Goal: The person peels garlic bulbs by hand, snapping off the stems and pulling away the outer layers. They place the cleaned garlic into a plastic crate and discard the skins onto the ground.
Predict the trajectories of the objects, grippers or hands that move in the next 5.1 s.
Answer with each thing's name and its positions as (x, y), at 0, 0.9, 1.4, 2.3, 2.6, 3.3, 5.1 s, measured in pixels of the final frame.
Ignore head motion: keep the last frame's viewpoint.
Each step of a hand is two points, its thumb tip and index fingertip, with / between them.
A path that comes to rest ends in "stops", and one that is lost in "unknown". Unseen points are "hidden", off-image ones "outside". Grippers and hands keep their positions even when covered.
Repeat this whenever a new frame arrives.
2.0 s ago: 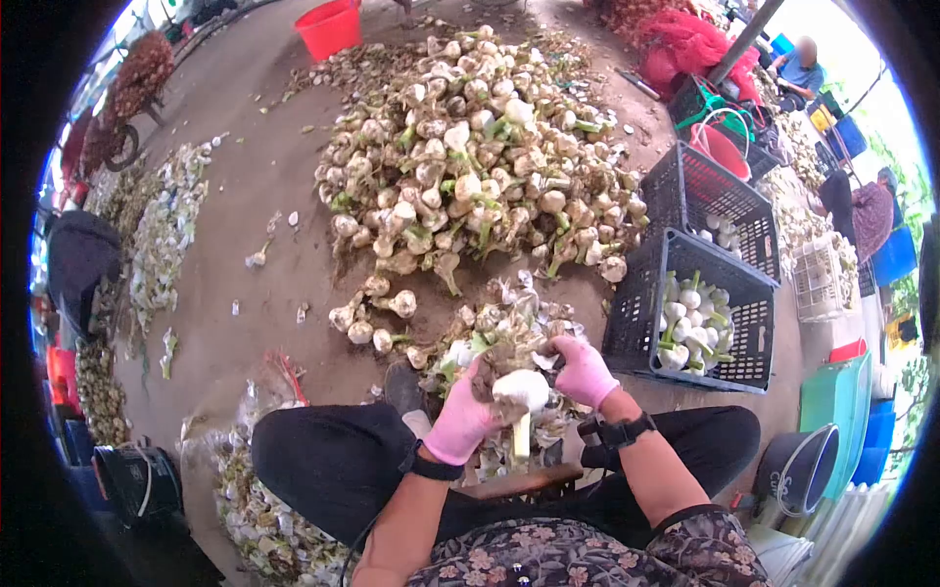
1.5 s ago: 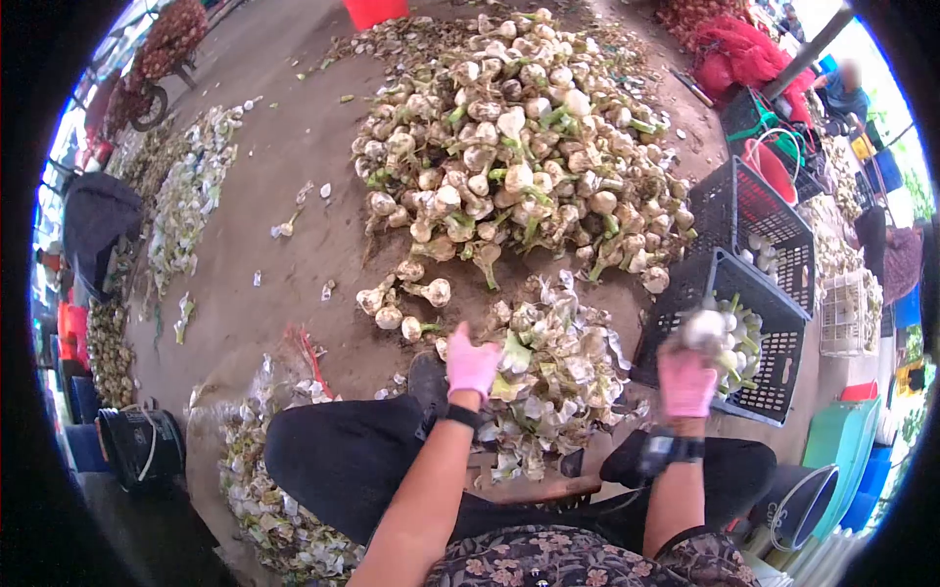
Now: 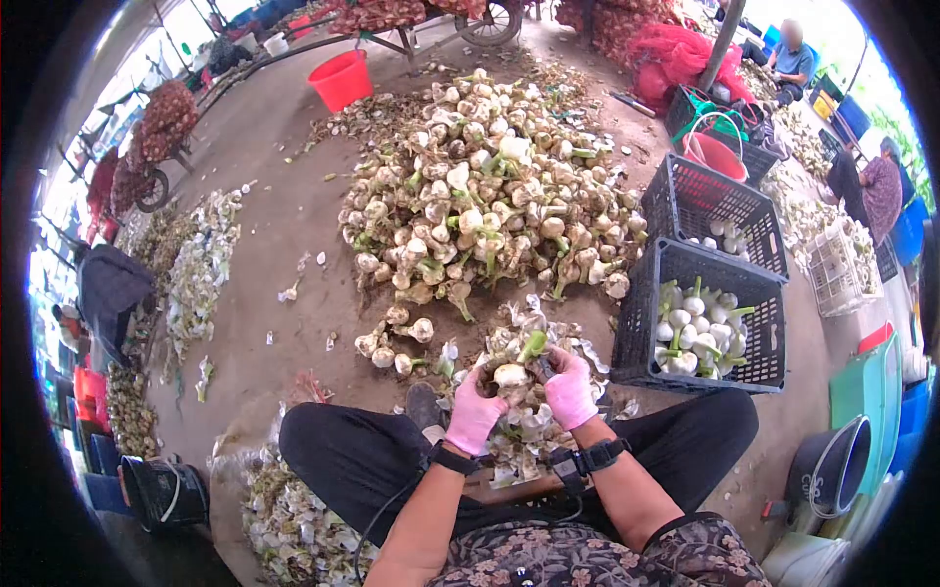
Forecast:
garlic bulb with stem: (511, 376) (497, 377) (512, 378) (503, 378) (494, 371) (505, 393) (641, 311)
small knife: (542, 367) (543, 363) (549, 356) (561, 343) hidden hidden hidden
left hand: (519, 392)/(504, 363) (493, 384)/(494, 365) (508, 398)/(512, 375) (503, 408)/(508, 385) (503, 393)/(502, 372) (506, 403)/(515, 373) (448, 333)/(437, 328)
right hand: (529, 366)/(528, 352) (526, 364)/(526, 351) (535, 345)/(526, 329) (556, 353)/(546, 319) (528, 376)/(515, 359) (551, 360)/(533, 349) (626, 347)/(628, 334)

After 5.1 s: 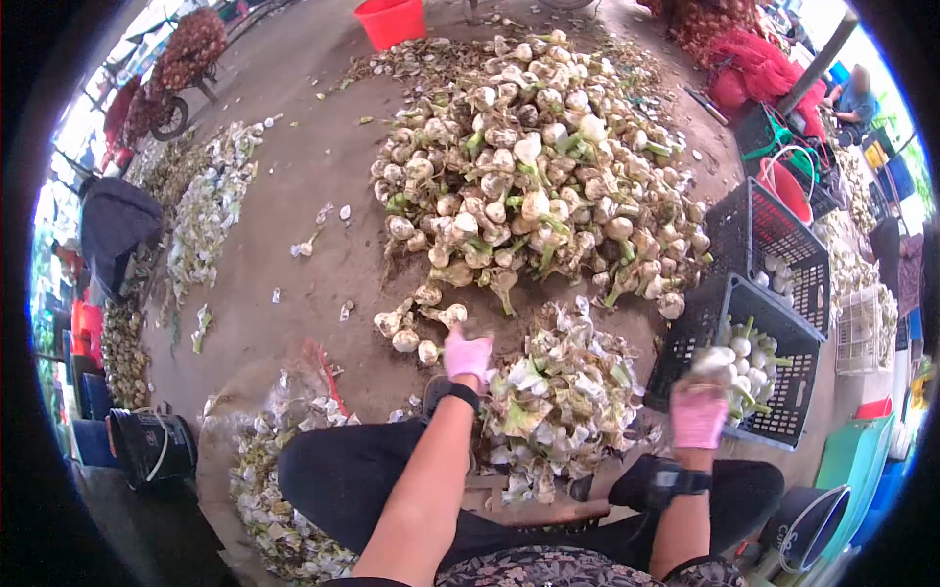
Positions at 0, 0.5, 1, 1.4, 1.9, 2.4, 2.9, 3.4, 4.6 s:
garlic bulb with stem: (455, 314) (461, 311) (592, 386) (583, 417) (578, 417) (560, 408) (584, 424) (581, 422) (534, 403)
small knife: hidden (628, 365) (617, 380) (611, 406) (621, 405) (617, 393) (614, 383) hidden (596, 410)
left hand: (491, 334)/(478, 325) (469, 313)/(463, 318) (586, 410)/(575, 361) (587, 434)/(572, 395) (558, 408)/(577, 395) (568, 418)/(556, 385) (573, 439)/(569, 402) (575, 443)/(567, 386) (504, 378)/(522, 366)
right hand: (680, 388)/(684, 374) (618, 375)/(607, 386) (600, 382)/(607, 355) (593, 401)/(593, 398) (610, 409)/(609, 384) (597, 414)/(593, 390) (610, 389)/(614, 369) (597, 418)/(593, 391) (593, 414)/(593, 388)

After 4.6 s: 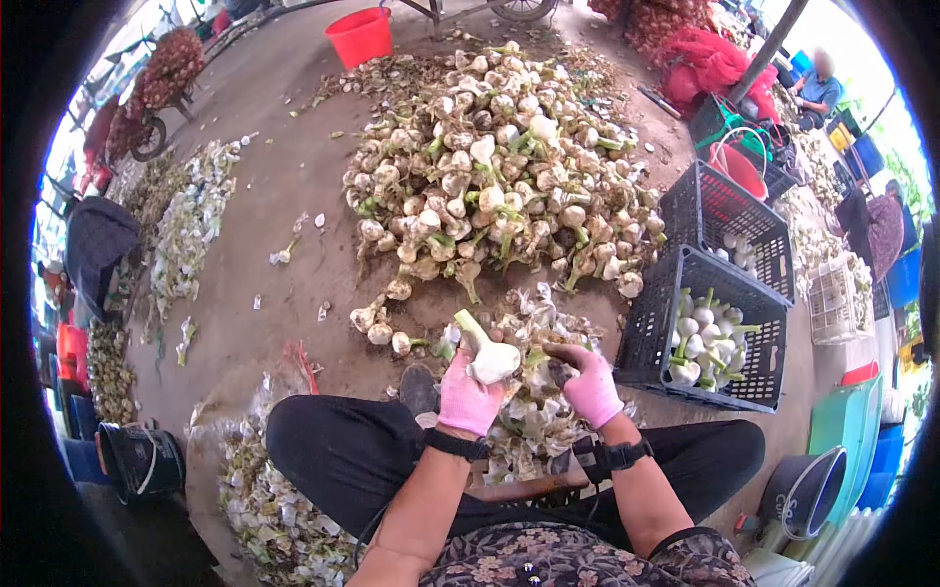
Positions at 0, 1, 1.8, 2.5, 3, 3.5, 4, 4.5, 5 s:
garlic bulb with stem: (495, 361) (697, 316) hidden hidden hidden hidden hidden hidden hidden
garlic bulb with stem: (401, 343) (398, 339) (516, 319) (521, 367) (527, 377) (532, 385) (530, 381) (539, 407) (531, 370)
small knife: (558, 373) hidden hidden (557, 350) (565, 355) (592, 337) (577, 352) (562, 366) hidden
left hand: (466, 340)/(482, 329) (415, 348)/(404, 333) (522, 333)/(506, 312) (526, 390)/(508, 349) (505, 362)/(525, 355) (522, 377)/(530, 360) (518, 386)/(514, 360) (551, 420)/(550, 380) (527, 355)/(529, 356)
right hand: (556, 377)/(553, 352) (703, 326)/(695, 310) (596, 314)/(592, 299) (535, 356)/(534, 349) (547, 365)/(544, 355) (574, 341)/(574, 332) (565, 379)/(548, 362) (567, 366)/(566, 356) (547, 368)/(545, 347)

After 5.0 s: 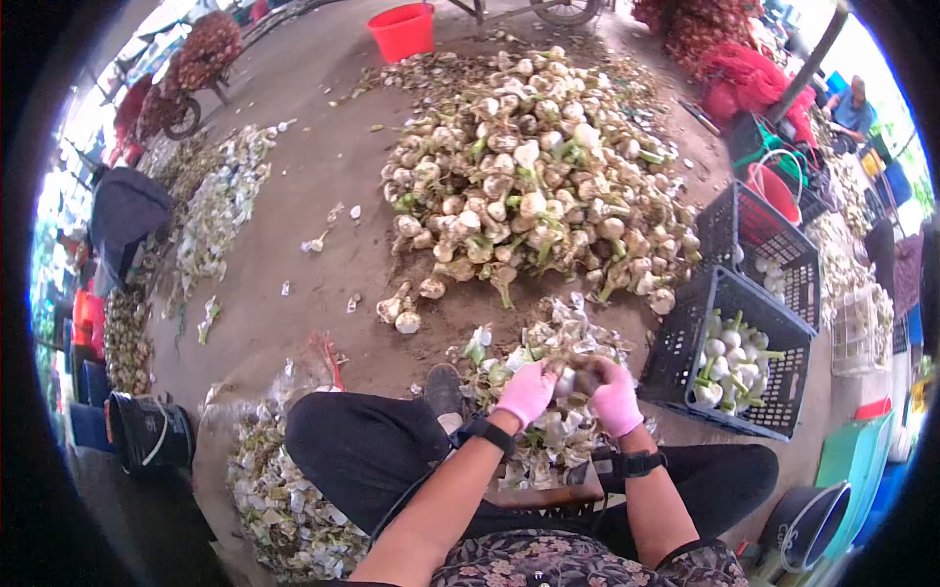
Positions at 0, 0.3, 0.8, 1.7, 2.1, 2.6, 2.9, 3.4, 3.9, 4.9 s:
garlic bulb with stem: (562, 382) (583, 386) (734, 357) hidden hidden hidden hidden hidden hidden hidden
garlic bulb with stem: (407, 321) (407, 321) (407, 318) (588, 356) (575, 367) (569, 380) (560, 373) (559, 385) (574, 380) (571, 407)
small knife: hidden hidden hidden (616, 348) (612, 364) (609, 364) (608, 364) (606, 364) (600, 392) hidden
left hand: (559, 366)/(560, 367) (574, 349)/(566, 338) (418, 320)/(393, 325) (593, 375)/(576, 337) (585, 390)/(566, 350) (564, 381)/(571, 364) (533, 356)/(560, 362) (562, 401)/(552, 362) (569, 404)/(563, 359) (548, 388)/(569, 383)
right hand: (578, 380)/(578, 359) (582, 360)/(577, 347) (728, 342)/(723, 319) (602, 339)/(603, 326) (593, 359)/(590, 351) (607, 380)/(603, 358) (603, 383)/(596, 359) (607, 373)/(599, 348) (602, 391)/(590, 356) (589, 397)/(588, 389)

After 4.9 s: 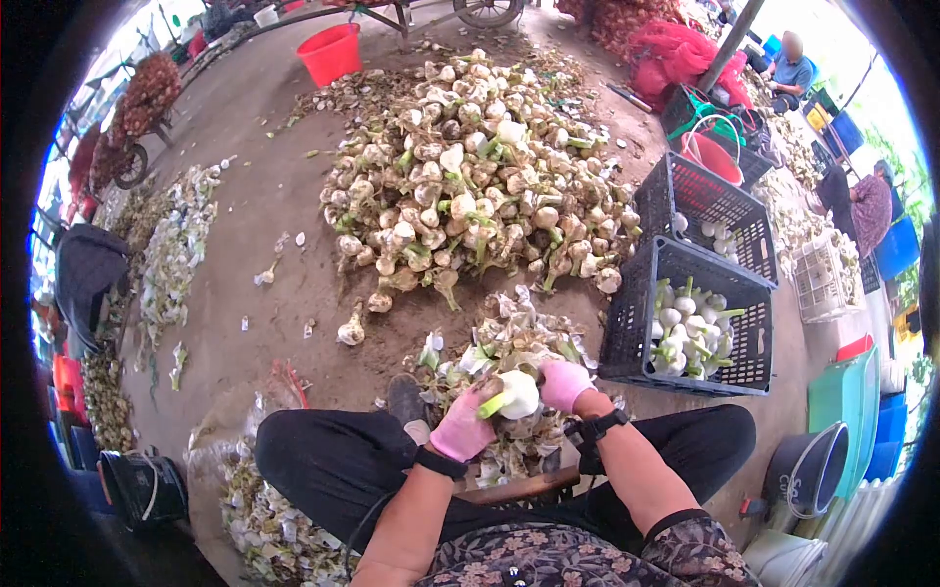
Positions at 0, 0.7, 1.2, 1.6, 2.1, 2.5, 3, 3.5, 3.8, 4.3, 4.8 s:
garlic bulb with stem: (515, 393) (654, 302) hidden hidden hidden hidden hidden hidden hidden hidden hidden
garlic bulb with stem: (350, 332) (350, 332) (355, 330) (477, 333) (516, 359) (517, 359) (511, 363) (536, 384) (523, 369) (521, 392) (514, 379)
left hand: (491, 379)/(514, 371) (402, 315)/(396, 311) (367, 340)/(341, 327) (493, 348)/(457, 327) (533, 378)/(506, 342) (525, 378)/(499, 344) (493, 352)/(490, 343) (534, 410)/(531, 364) (522, 393)/(512, 349) (500, 385)/(514, 368) (536, 390)/(507, 344)
right hand: (544, 383)/(542, 376) (642, 322)/(645, 305) (551, 323)/(542, 315) (520, 348)/(523, 331) (524, 348)/(530, 337) (538, 356)/(537, 338) (538, 361)/(535, 341) (564, 342)/(562, 320) (556, 356)/(555, 322) (535, 358)/(531, 347) (532, 364)/(529, 338)

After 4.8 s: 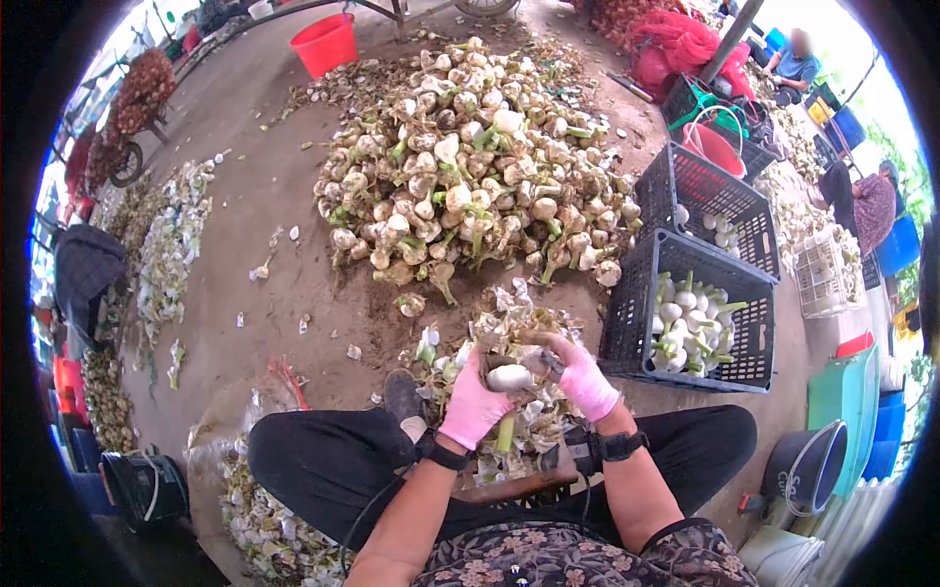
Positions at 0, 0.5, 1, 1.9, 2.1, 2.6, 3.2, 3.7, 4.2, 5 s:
garlic bulb with stem: (510, 380) (640, 317) (679, 336) hidden hidden hidden hidden hidden hidden hidden
garlic bulb with stem: (410, 304) (410, 304) (460, 320) (499, 370) (495, 365) (495, 363) (511, 367) (504, 367) (503, 371) (549, 403)
small knife: (549, 362) (548, 345) (547, 331) (536, 368) (536, 366) (537, 364) (551, 363) (536, 373) (544, 371) hidden
left hand: (533, 391)/(503, 343) (512, 286)/(499, 266) (441, 311)/(441, 296) (502, 399)/(497, 346) (506, 379)/(482, 343) (509, 381)/(494, 349) (514, 391)/(498, 349) (499, 375)/(498, 350) (498, 374)/(508, 354) (522, 410)/(531, 390)
right hand: (528, 364)/(526, 337) (652, 327)/(634, 307) (533, 332)/(537, 321) (518, 363)/(518, 357) (520, 365)/(522, 356) (530, 360)/(530, 346) (560, 365)/(545, 323) (547, 377)/(528, 357) (546, 377)/(528, 354) (542, 369)/(549, 362)

